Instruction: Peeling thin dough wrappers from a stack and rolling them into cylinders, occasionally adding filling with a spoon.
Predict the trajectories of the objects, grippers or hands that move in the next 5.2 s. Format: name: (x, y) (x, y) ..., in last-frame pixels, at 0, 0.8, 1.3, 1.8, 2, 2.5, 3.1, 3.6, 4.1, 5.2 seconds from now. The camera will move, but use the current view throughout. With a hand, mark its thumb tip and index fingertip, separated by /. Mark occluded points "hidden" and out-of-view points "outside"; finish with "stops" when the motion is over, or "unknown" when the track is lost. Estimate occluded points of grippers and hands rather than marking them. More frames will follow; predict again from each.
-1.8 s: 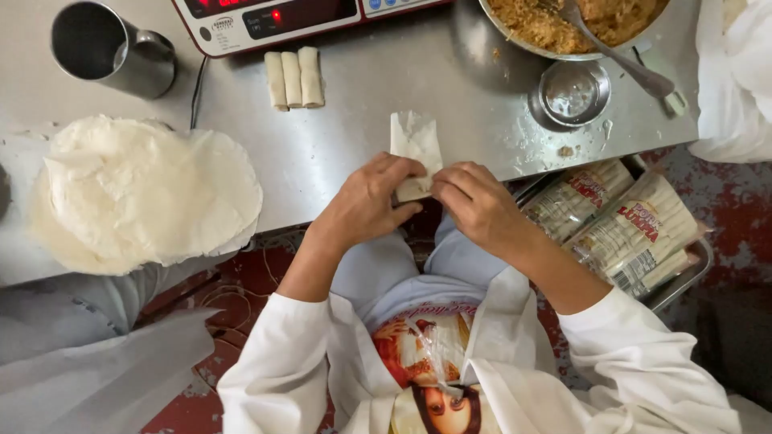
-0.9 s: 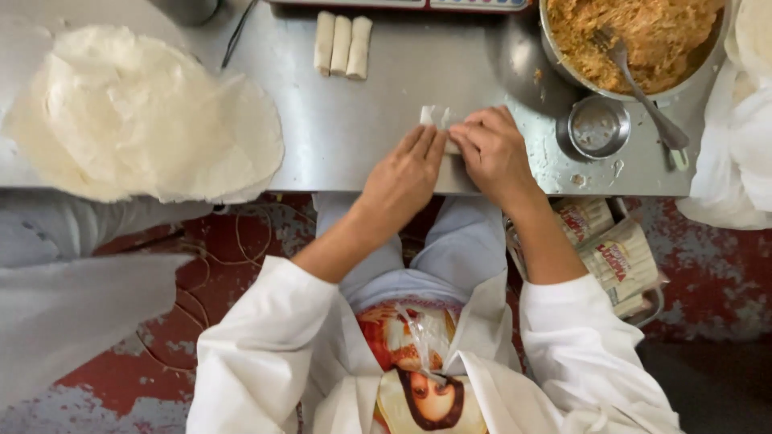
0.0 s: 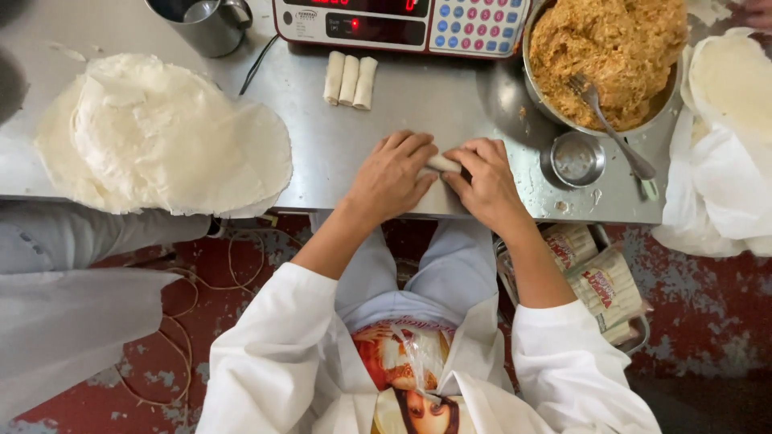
thin dough wrapper / spring roll: (439, 163) (314, 76) stops
thin dough wrapper / spring roll: hidden hidden hidden (161, 126) (127, 99) (206, 23) (459, 158) (439, 185) (487, 126) (450, 165)
left hand: (433, 179)/(435, 151) (314, 81)/(305, 81) (296, 189)/(276, 162) (121, 136)/(150, 132) (164, 87)/(129, 75) (193, 39)/(201, 51) (408, 199)/(431, 189) (424, 155)/(421, 144) (432, 132)/(445, 128) (455, 249)/(490, 199)
right hand: (444, 172)/(448, 154) (423, 194)/(437, 169) (429, 194)/(438, 179) (427, 193)/(435, 178) (425, 193)/(436, 178) (446, 181)/(457, 165) (495, 195)/(494, 194) (470, 195)/(485, 169) (517, 144)/(523, 140) (478, 152)/(482, 131)

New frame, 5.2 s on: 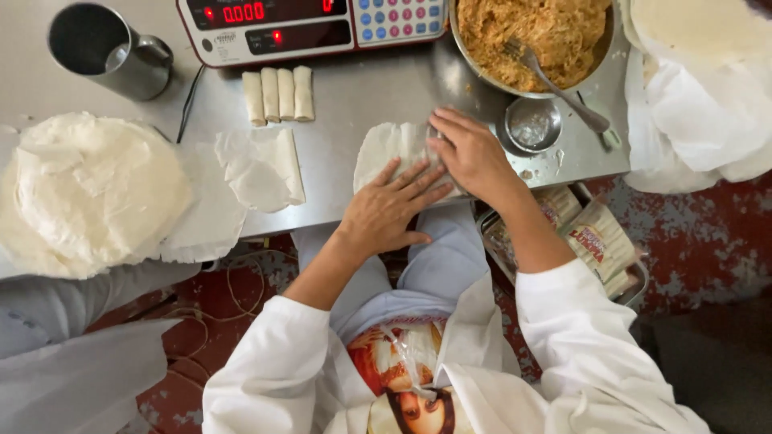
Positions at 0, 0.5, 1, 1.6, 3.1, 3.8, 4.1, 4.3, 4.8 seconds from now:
thin dough wrapper / spring roll: (404, 160) (407, 162) (407, 162) (409, 165) (413, 179) (420, 177) (420, 166) (419, 166) (418, 158)
metal fork: (555, 88) (568, 32) (522, 76) (469, 171) (565, 93) stops
left hand: (430, 242)/(452, 185) (430, 241)/(458, 187) (432, 236)/(454, 183) (415, 189)/(411, 176) (376, 203)/(354, 170) (415, 208)/(416, 186) (416, 188)/(413, 185) (415, 178)/(412, 172) (400, 188)/(411, 164)
right hand: (430, 141)/(430, 119) (614, 64)/(580, 36) (547, 82)/(527, 74) (514, 178)/(496, 181) (467, 201)/(468, 174) (428, 204)/(429, 202) (427, 178)/(433, 175) (415, 193)/(423, 180) (420, 164)/(421, 165)

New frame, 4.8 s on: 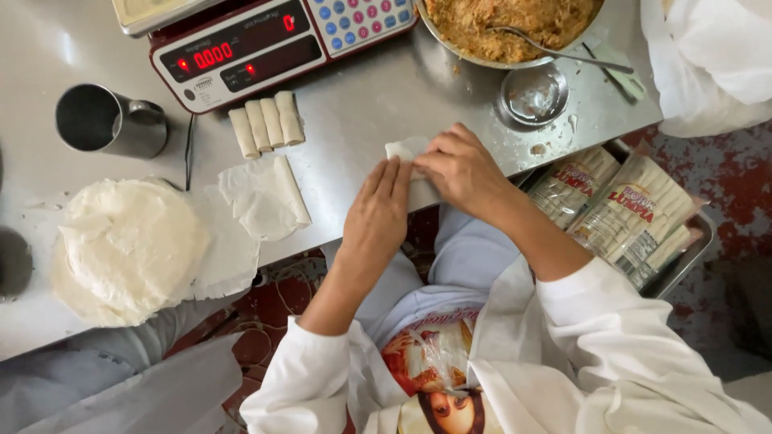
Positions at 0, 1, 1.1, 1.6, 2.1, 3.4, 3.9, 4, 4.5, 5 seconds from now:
thin dough wrapper / spring roll: (410, 159) (395, 166) (335, 146) (249, 125) stops
thin dough wrapper / spring roll: (265, 197) (265, 197) (265, 197) (282, 195) (392, 194) (394, 167) (386, 176) (383, 173) (389, 177) (389, 177)
left hand: (399, 192)/(406, 165) (384, 171)/(385, 152) (325, 159)/(320, 145) (298, 176)/(272, 171) (347, 194)/(342, 182) (359, 205)/(350, 167) (404, 199)/(412, 189) (437, 215)/(438, 173) (445, 254)/(452, 185) (437, 252)/(444, 176)
right hand: (414, 165)/(416, 165) (421, 149)/(414, 144) (416, 153)/(415, 145) (406, 167)/(408, 154) (413, 190)/(416, 165) (421, 177)/(420, 171) (505, 121)/(510, 96) (492, 127)/(509, 96) (399, 148)/(393, 119) (568, 66)/(555, 53)

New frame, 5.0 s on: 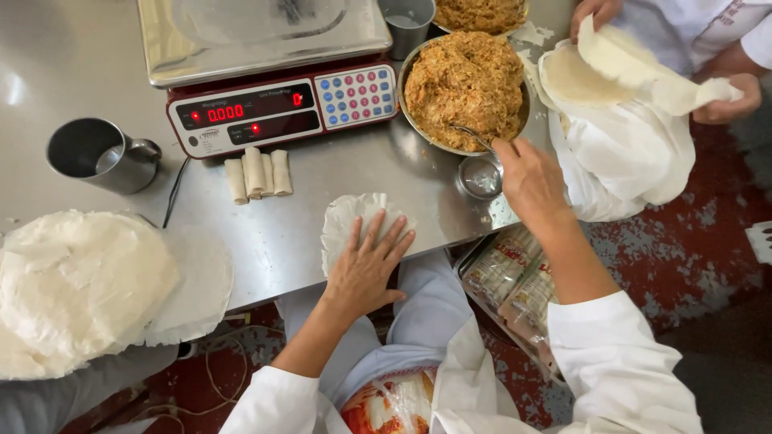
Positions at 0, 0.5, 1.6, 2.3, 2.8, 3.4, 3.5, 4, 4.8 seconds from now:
metal fork: (493, 148) (493, 110) (465, 98) (488, 155) (491, 149) (420, 233) (436, 212) (493, 149) (493, 149)
left hand: (403, 302)/(413, 233) (399, 298)/(413, 233) (399, 297)/(415, 233) (400, 297)/(423, 236) (414, 295)/(414, 228) (382, 250)/(366, 207) (383, 252)/(375, 218) (340, 254)/(321, 222) (362, 253)/(347, 235)
right hand: (506, 159)/(496, 150) (508, 132)/(495, 118) (482, 113)/(466, 109) (512, 162)/(496, 166) (509, 158)/(497, 157) (437, 230)/(424, 238) (463, 211)/(452, 216) (454, 180)/(459, 184) (372, 255)/(380, 225)

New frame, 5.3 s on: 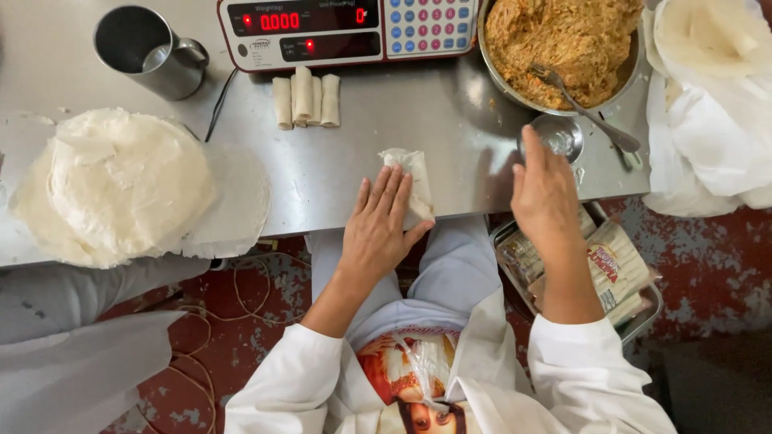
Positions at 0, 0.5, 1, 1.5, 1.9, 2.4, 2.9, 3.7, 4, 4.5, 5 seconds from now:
thin dough wrapper / spring roll: (408, 183) (409, 185) (407, 185) (403, 182) (402, 166) (403, 164) (398, 156) (335, 149) (285, 93) (283, 100) (283, 100)
thin round dough wrapper: (230, 203) (230, 203) (230, 203) (230, 203) (230, 203) (230, 203) (230, 203) (230, 203) (230, 203) (223, 196) (401, 197)
left hand: (436, 222)/(409, 176) (416, 203)/(401, 157) (405, 216)/(414, 193) (408, 232)/(406, 195) (406, 186)/(403, 177) (391, 178)/(401, 161) (384, 157)/(386, 147) (326, 159)/(324, 146) (282, 91)/(277, 94) (222, 196)/(224, 194) (371, 169)/(369, 166)
right hand: (519, 168)/(527, 129) (428, 152)/(413, 134) (424, 212)/(424, 196) (413, 207)/(414, 206) (403, 193)/(409, 182) (408, 157)/(411, 159) (409, 147)/(410, 150) (408, 181)/(406, 168) (401, 183)/(406, 169) (397, 189)/(401, 174) (433, 190)/(433, 177)

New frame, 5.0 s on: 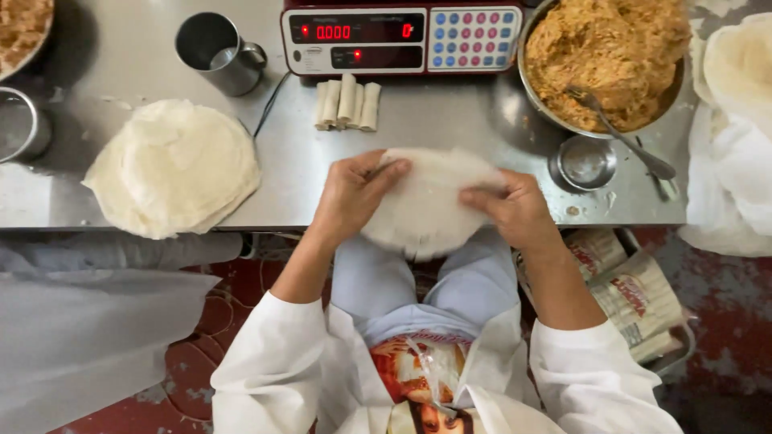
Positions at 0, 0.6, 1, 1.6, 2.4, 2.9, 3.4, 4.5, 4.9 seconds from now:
thin round dough wrapper: (429, 201) (436, 192) (452, 153) (445, 179) stops
metal fork: (618, 134) (618, 134) (618, 134) (618, 134) (623, 109) (593, 89) (607, 107) (601, 136) (605, 140)
left hand: (404, 172)/(402, 169) (406, 161)/(397, 156) (407, 182)/(407, 185) (466, 240)/(481, 193) (457, 259)/(498, 211) (457, 257)/(495, 206) (458, 258)/(495, 206) (446, 203)/(444, 194) (402, 191)/(392, 176)
right hand: (461, 199)/(462, 186) (471, 176)/(483, 172) (500, 178)/(493, 179) (558, 180)/(570, 167) (640, 144)/(624, 123) (618, 117)/(595, 111) (626, 132)/(608, 118) (625, 149)/(602, 140) (504, 191)/(521, 185)

